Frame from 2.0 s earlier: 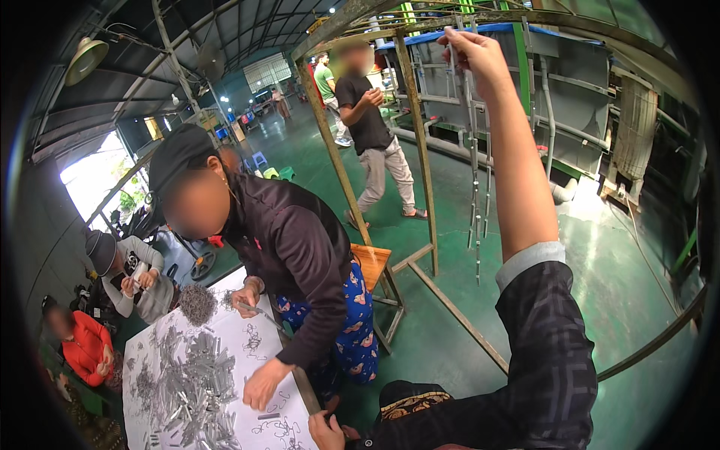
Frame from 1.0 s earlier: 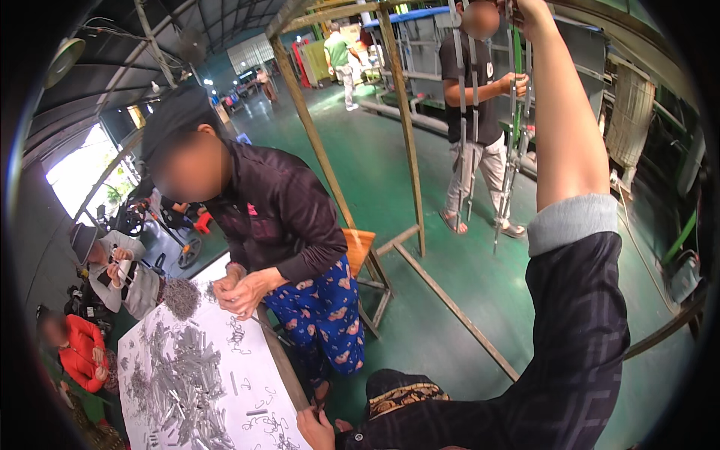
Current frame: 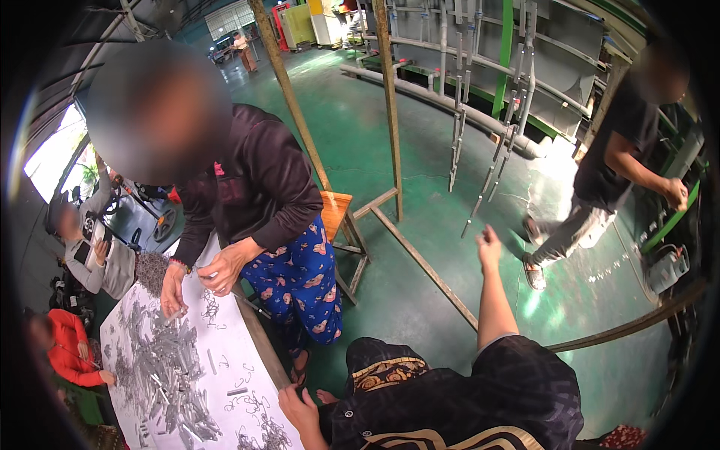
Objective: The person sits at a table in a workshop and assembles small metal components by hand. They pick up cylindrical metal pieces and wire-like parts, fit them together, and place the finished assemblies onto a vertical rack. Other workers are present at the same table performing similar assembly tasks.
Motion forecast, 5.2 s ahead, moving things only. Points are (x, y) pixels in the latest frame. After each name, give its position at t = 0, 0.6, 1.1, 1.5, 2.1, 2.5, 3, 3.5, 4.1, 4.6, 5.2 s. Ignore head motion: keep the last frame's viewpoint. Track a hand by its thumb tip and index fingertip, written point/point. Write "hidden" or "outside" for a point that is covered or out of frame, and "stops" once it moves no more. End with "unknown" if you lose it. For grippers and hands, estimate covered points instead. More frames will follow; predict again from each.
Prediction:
short silver metal tube: (467, 226) (459, 225) (465, 229) (461, 224) (369, 331) (269, 418) (255, 445) (257, 440) (242, 427) (265, 415) (276, 408)
short silver metal tube: hidden hidden hidden hidden hidden hidden hidden (210, 411) (219, 405) (236, 396) (239, 379)
left hand: (304, 392)/(297, 388) (303, 395)/(296, 390) (305, 395)/(298, 392) (308, 397)/(301, 394) (299, 384)/(294, 380) (269, 412)/(267, 410) (257, 446)/(254, 444) (261, 442)/(259, 440) (243, 428)/(242, 426) (257, 412)/(255, 412) (261, 404)/(263, 406)
right hand: (480, 232)/(486, 226) (458, 214)/(455, 217) (468, 213)/(460, 214) (459, 208)/(452, 211) (307, 372)/(313, 375) (285, 404)/(292, 404) (239, 395)/(239, 392) (218, 414)/(205, 410) (227, 408)/(224, 405) (250, 404)/(240, 398) (250, 392)/(248, 386)

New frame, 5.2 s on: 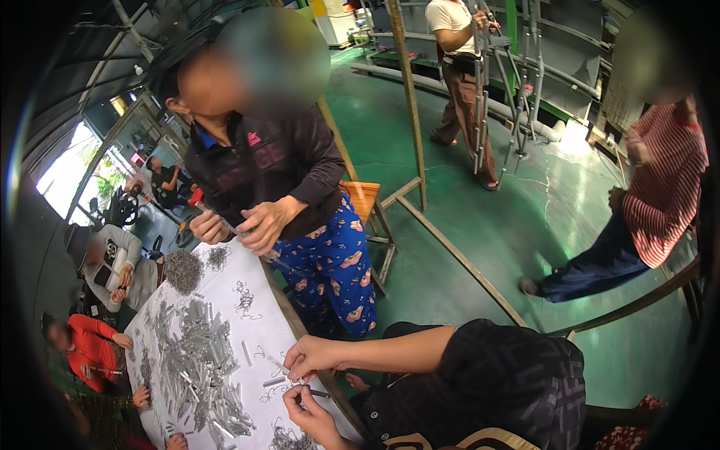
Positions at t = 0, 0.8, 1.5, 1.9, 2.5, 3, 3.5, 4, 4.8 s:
short silver metal tube: (279, 366) (285, 372) (294, 368) (305, 336) (320, 333) (318, 335) (319, 336) (321, 341) (316, 358)
left hand: (302, 390)/(304, 392) (307, 383)/(306, 380) (320, 380)/(313, 378) (277, 420)/(275, 420) (280, 444)/(281, 445) (253, 416)/(259, 418) (255, 414)/(256, 414) (256, 413)/(255, 413) (283, 397)/(278, 396)
right hand: (290, 378)/(287, 373) (297, 380)/(293, 370) (305, 375)/(297, 365) (315, 346)/(307, 339) (325, 335)/(319, 329) (325, 340)/(319, 334) (328, 342)/(322, 336) (330, 348)/(324, 342) (325, 366)/(319, 359)

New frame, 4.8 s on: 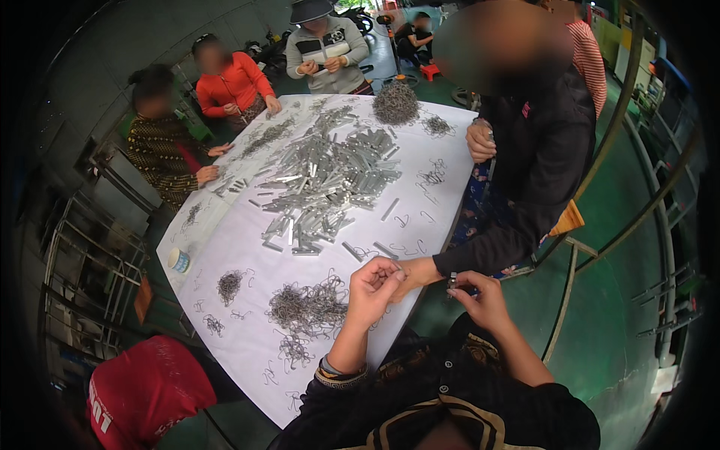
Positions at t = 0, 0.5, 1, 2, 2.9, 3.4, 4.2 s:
short silver metal tube: (453, 279) (441, 289) (436, 298) (445, 294) (442, 298) (441, 299) (433, 302)
bent wire hook: (401, 272) (429, 292) (431, 292) hidden hidden hidden hidden
left hand: (401, 275)/(399, 270) (431, 295)/(430, 292) (430, 295)/(426, 288) (358, 340)/(358, 337) (296, 283)/(295, 280) (294, 289)/(292, 288) (296, 286)/(296, 288)
right hand: (451, 291)/(454, 282) (442, 301)/(444, 289) (440, 308)/(439, 297) (446, 305)/(446, 295) (444, 309)/(444, 299) (444, 309)/(444, 300) (436, 311)/(436, 301)

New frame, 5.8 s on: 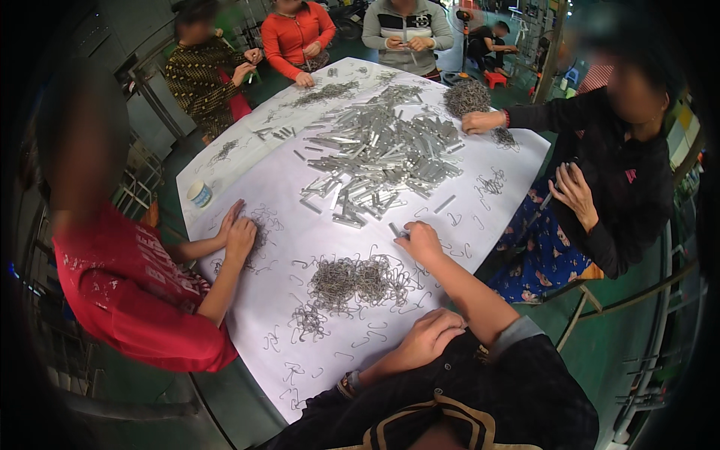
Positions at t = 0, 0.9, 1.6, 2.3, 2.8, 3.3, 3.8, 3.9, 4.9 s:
short silver metal tube: (396, 232) (453, 289) (467, 298) (482, 299) (467, 301) (456, 308) (451, 320) (451, 320) (450, 311)
short silver metal tube: (439, 245) (439, 245) (439, 245) (439, 245) (439, 245) (439, 245) (439, 245) (439, 245) (461, 277)
bent wire hook: hidden hidden hidden hidden (391, 267) (448, 298) (451, 307) (451, 307) (458, 305)
left hand: (458, 330)/(458, 325) (449, 313)/(445, 311) (455, 317)/(448, 312) (367, 245)/(367, 246) (389, 268)/(390, 266) (443, 301)/(445, 298) (445, 309)/(446, 306) (445, 313)/(446, 309) (451, 310)/(452, 305)
right hand: (401, 241)/(408, 234) (451, 295)/(448, 285) (462, 301)/(469, 291) (474, 306)/(482, 299) (461, 311)/(467, 304) (453, 317)/(457, 306) (451, 324)/(451, 314) (455, 318)/(453, 310) (456, 286)/(453, 276)

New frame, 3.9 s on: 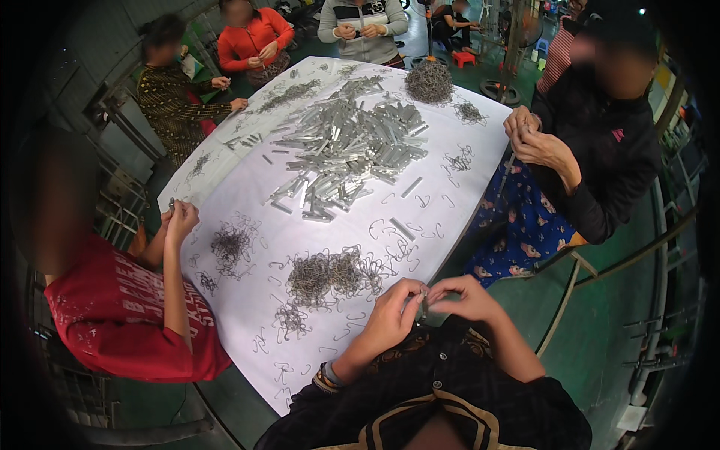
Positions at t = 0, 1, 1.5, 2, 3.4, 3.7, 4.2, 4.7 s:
short silver metal tube: (402, 228) (427, 258) (435, 267) (444, 273) (462, 275) (454, 282) (447, 288) (437, 285)
left hand: (418, 297)/(419, 293) (425, 293)/(425, 288) (433, 295)/(431, 291) (440, 296)/(435, 291) (283, 268)/(275, 260) (304, 268)/(301, 264) (330, 266)/(328, 268) (404, 284)/(404, 280)
right hand: (432, 301)/(429, 293) (428, 268)/(425, 258) (435, 279)/(433, 266) (446, 284)/(449, 273) (462, 286)/(466, 278) (456, 293)/(461, 285) (448, 298)/(452, 290) (438, 298)/(441, 288)

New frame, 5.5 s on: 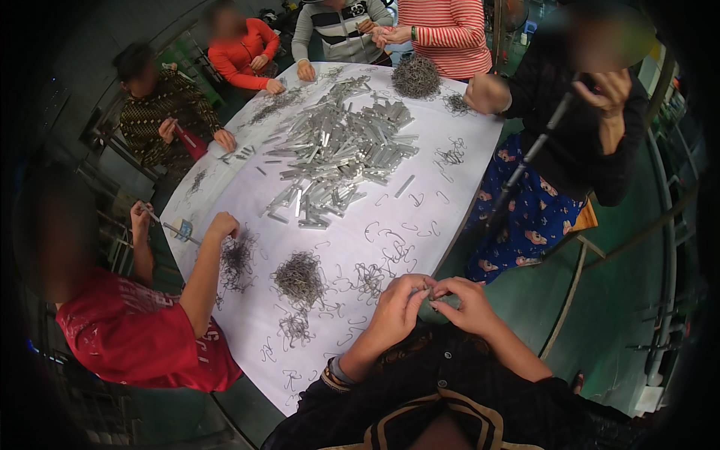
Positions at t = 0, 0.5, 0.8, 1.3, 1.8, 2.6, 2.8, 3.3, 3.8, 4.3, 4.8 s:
short silver metal tube: (430, 291) (438, 305) (438, 304) (437, 301) (428, 303) hidden hidden hidden hidden hidden hidden
short silver metal tube: (404, 186) (404, 186) (399, 187) (419, 217) (430, 261) (419, 278) (423, 281) (430, 279) (429, 274) (423, 286) (423, 292)
bent wire hook: hidden hidden hidden hidden hidden hidden hidden hidden (351, 265) (414, 276) (426, 283)
left hand: (424, 293)/(425, 286) (431, 309)/(431, 305) (424, 309)/(422, 303) (432, 306)/(431, 301) (423, 298)/(423, 291) (428, 296)/(426, 289) (430, 297)/(428, 289) (326, 269)/(326, 273) (350, 265)/(348, 264) (411, 278)/(411, 276) (422, 296)/(423, 290)
right hand: (435, 303)/(436, 292) (414, 204)/(409, 197) (409, 190)/(407, 188) (421, 211)/(419, 205) (429, 255)/(426, 248) (427, 283)/(427, 270) (432, 285)/(432, 274) (438, 284)/(439, 273) (430, 284)/(435, 274) (425, 294)/(429, 282) (435, 299)/(431, 285)

